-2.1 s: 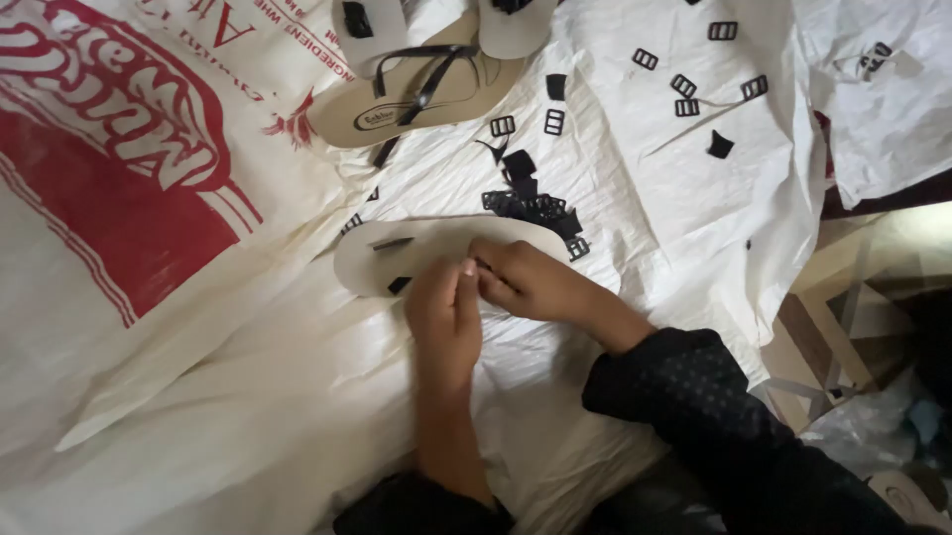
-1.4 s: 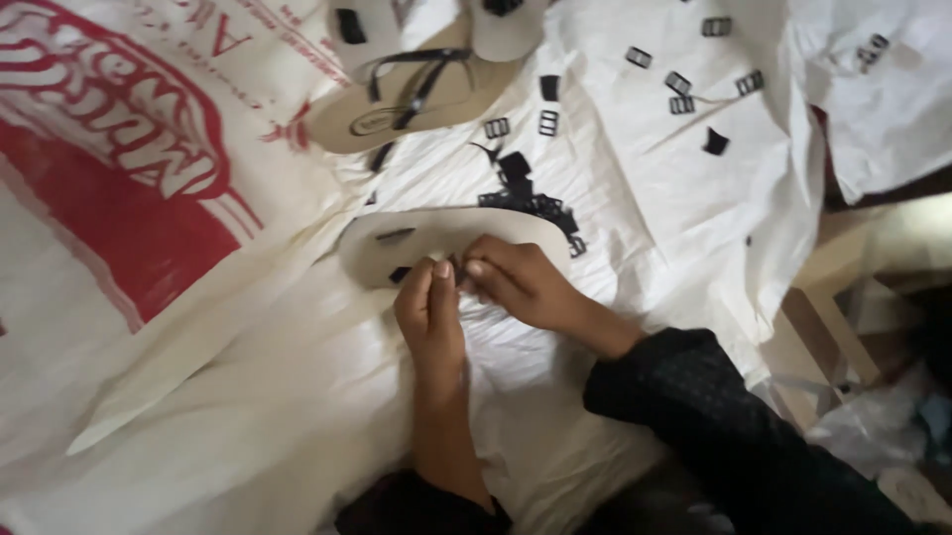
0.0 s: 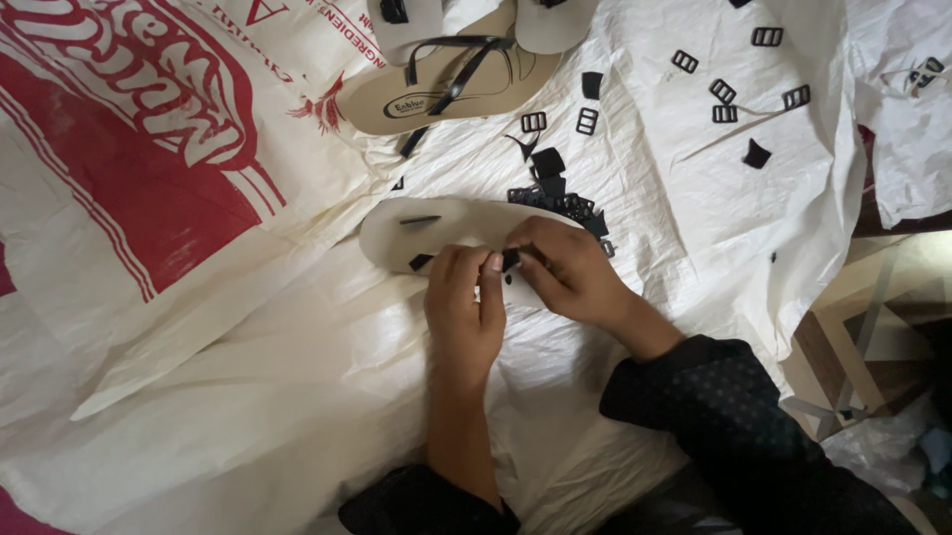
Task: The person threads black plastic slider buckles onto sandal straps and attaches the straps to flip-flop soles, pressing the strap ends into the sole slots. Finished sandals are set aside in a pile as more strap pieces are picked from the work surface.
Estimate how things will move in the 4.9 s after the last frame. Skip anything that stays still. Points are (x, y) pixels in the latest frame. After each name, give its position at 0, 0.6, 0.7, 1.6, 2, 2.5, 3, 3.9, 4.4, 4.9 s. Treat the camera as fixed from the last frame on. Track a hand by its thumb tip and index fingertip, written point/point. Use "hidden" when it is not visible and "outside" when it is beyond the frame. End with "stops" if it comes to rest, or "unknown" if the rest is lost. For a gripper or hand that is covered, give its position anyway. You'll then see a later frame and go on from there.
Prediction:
thin flip-flop sole with white underside and black straps: (476, 238) (476, 238) (476, 238) (476, 238) (476, 238) (476, 238) (476, 238) (468, 237) (470, 234) (475, 213)
small black square patch: (509, 259) hidden hidden hidden (500, 273) (505, 255) (502, 259) (503, 246) (475, 252) (519, 253)
left hand: (494, 260)/(491, 255) (500, 271)/(492, 289) (502, 275)/(496, 296) (481, 263)/(485, 290) (483, 261)/(490, 286) (507, 264)/(503, 272) (491, 262)/(493, 260) (503, 254)/(499, 255) (476, 263)/(471, 255) (518, 271)/(511, 258)
right hand: (523, 258)/(512, 244) (511, 280)/(518, 285) (511, 284)/(519, 289) (506, 290)/(494, 270) (512, 280)/(500, 260) (524, 253)/(527, 266) (519, 262)/(531, 274) (549, 288)/(529, 275) (525, 302)/(520, 286) (517, 268)/(525, 244)

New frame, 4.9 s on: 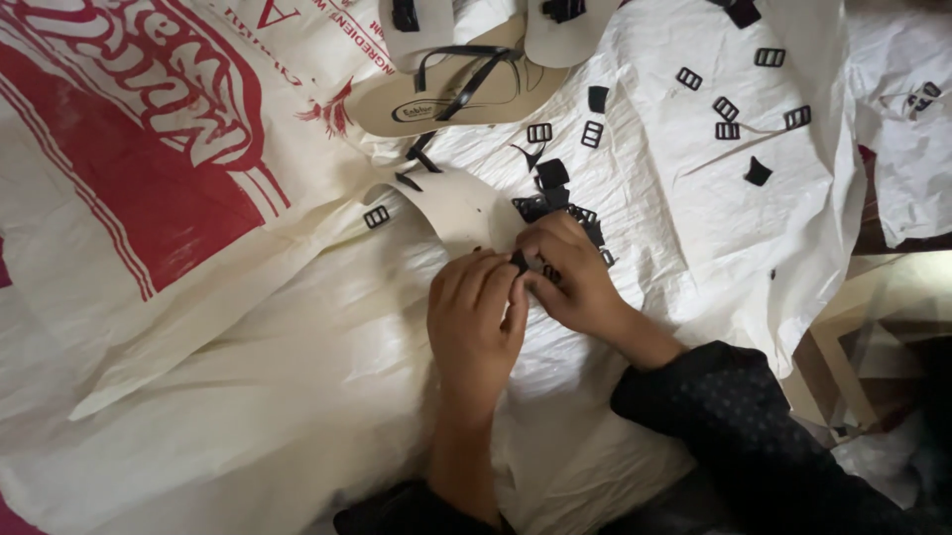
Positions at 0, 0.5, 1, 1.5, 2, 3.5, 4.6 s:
thin flip-flop sole with white underside and black straps: (476, 223) (462, 222) (452, 216) (453, 214) (453, 219) (454, 212) (459, 214)
small black square patch: (519, 262) (501, 263) (460, 258) (464, 253) (471, 266) hidden (484, 271)
left hand: (519, 279)/(512, 266) (483, 278)/(486, 255) (441, 278)/(452, 254) (458, 258)/(456, 259) (460, 261)/(461, 256) (502, 278)/(479, 272) (477, 282)/(465, 253)
right hand: (518, 276)/(525, 254) (499, 268)/(500, 256) (460, 268)/(469, 252) (461, 260)/(469, 249) (476, 263)/(477, 259) (494, 267)/(472, 248) (494, 265)/(488, 228)

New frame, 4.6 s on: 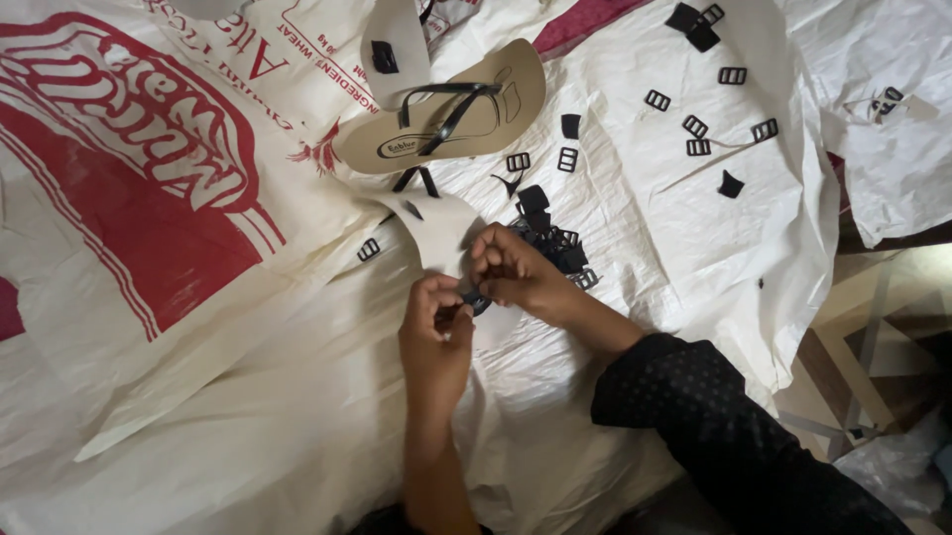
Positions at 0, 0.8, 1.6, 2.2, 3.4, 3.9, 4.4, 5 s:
thin flip-flop sole with white underside and black straps: (448, 247) (459, 230) (447, 221) stops
small black square patch: (474, 300) (475, 279) (468, 281) (477, 285) (468, 276) stops
left hand: (468, 311)/(455, 284) (478, 292)/(472, 281) (478, 284)/(470, 291) (488, 291)/(480, 290) (473, 281)/(428, 258) (477, 277)/(460, 267) (477, 279)/(454, 252) (495, 292)/(469, 273)
right hand: (484, 294)/(476, 259) (488, 273)/(484, 267) (478, 290)/(479, 272) (488, 291)/(481, 274) (481, 288)/(477, 272) (478, 284)/(476, 270) (479, 289)/(473, 271) (483, 294)/(470, 271)

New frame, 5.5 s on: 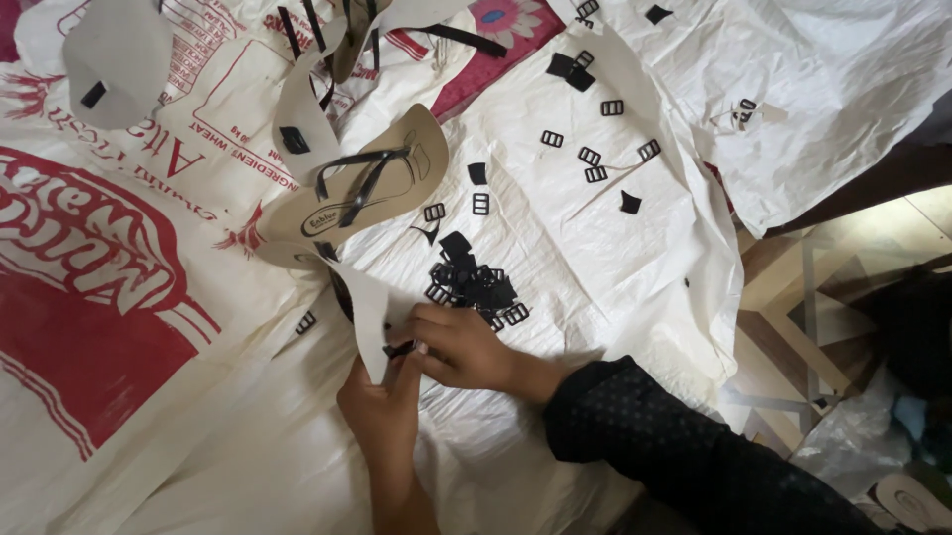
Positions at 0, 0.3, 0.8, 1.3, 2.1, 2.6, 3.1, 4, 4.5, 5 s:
thin flip-flop sole with white underside and black straps: (364, 305) (372, 307) (371, 310) (373, 303) (364, 314) (364, 312) (333, 301) (337, 303) (347, 302) (364, 311)
black plastic slider buckle: (480, 204) (480, 204) (480, 204) (477, 217) hidden hidden hidden hidden hidden (410, 343)
left hand: (413, 351)/(394, 338) (417, 343)/(395, 341) (416, 348)/(394, 338) (400, 347)/(396, 338) (398, 362)/(388, 349) (411, 363)/(400, 358) (397, 358)/(387, 354) (397, 361)/(389, 358) (404, 356)/(397, 352) (409, 355)/(397, 341)
right hand: (414, 355)/(394, 340) (413, 354)/(402, 343) (410, 363)/(393, 341) (491, 233)/(487, 214) (485, 235)/(471, 199) (483, 235)/(477, 231) (420, 338)/(416, 334) (429, 304)/(430, 303) (415, 336)/(406, 331) (424, 328)/(408, 329)

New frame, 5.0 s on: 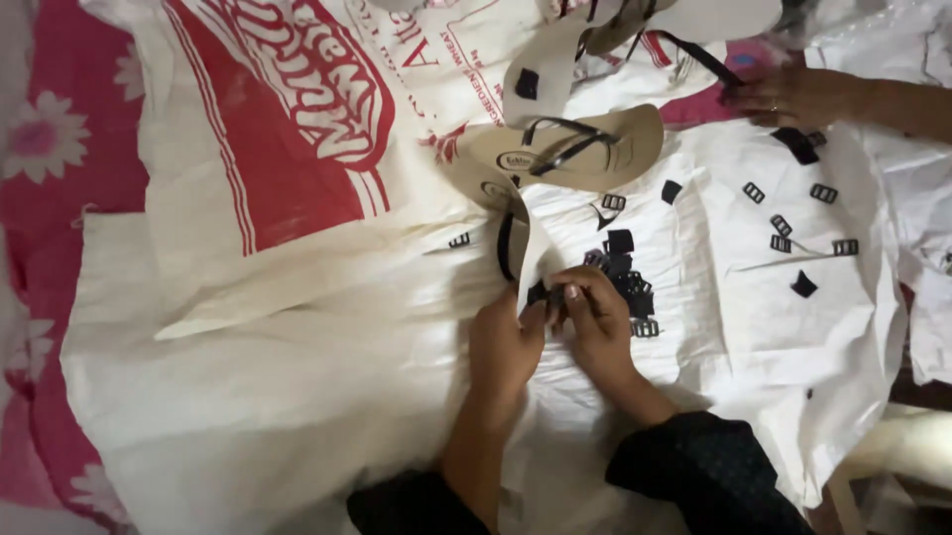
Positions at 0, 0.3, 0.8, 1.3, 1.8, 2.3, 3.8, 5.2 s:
left hand: (544, 306)/(538, 289) (542, 306)/(535, 287) (538, 308)/(535, 294) (539, 300)/(540, 289) (518, 294)/(527, 302) (525, 299)/(538, 307) (532, 301)/(532, 297) (521, 299)/(527, 294)
right hand: (571, 289)/(557, 283) (572, 283)/(562, 281) (564, 287)/(555, 282) (561, 310)/(543, 298) (570, 301)/(543, 288) (552, 300)/(537, 308) (535, 327)/(537, 313) (544, 316)/(544, 307)

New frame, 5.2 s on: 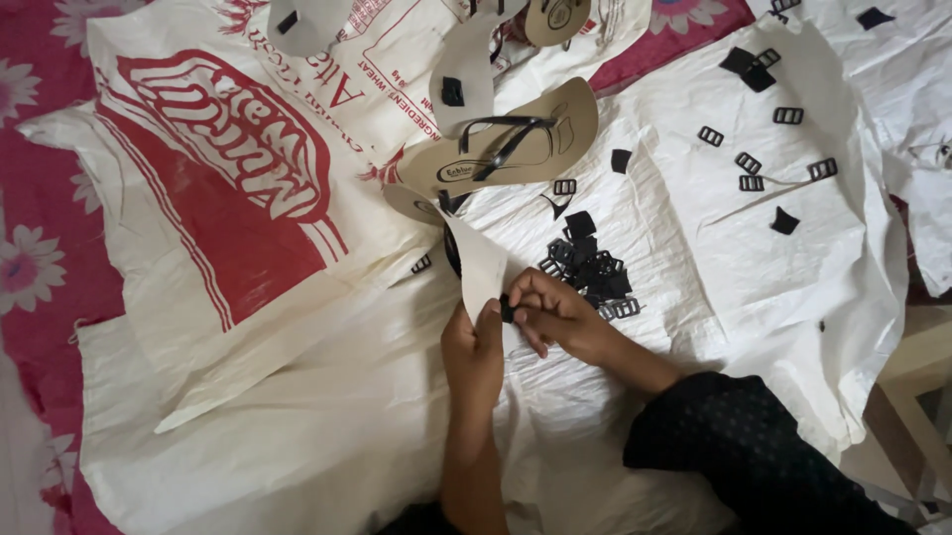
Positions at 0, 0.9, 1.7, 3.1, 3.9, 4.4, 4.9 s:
left hand: (491, 305)/(498, 298) (502, 305)/(507, 303) (481, 305)/(489, 303) (483, 299)/(484, 284) (486, 306)/(491, 309) (482, 307)/(482, 315) (482, 305)/(482, 312)
right hand: (519, 316)/(516, 308) (515, 316)/(507, 304) (516, 318)/(526, 329) (512, 330)/(505, 324) (521, 332)/(525, 324) (514, 333)/(531, 313) (514, 336)/(513, 314)

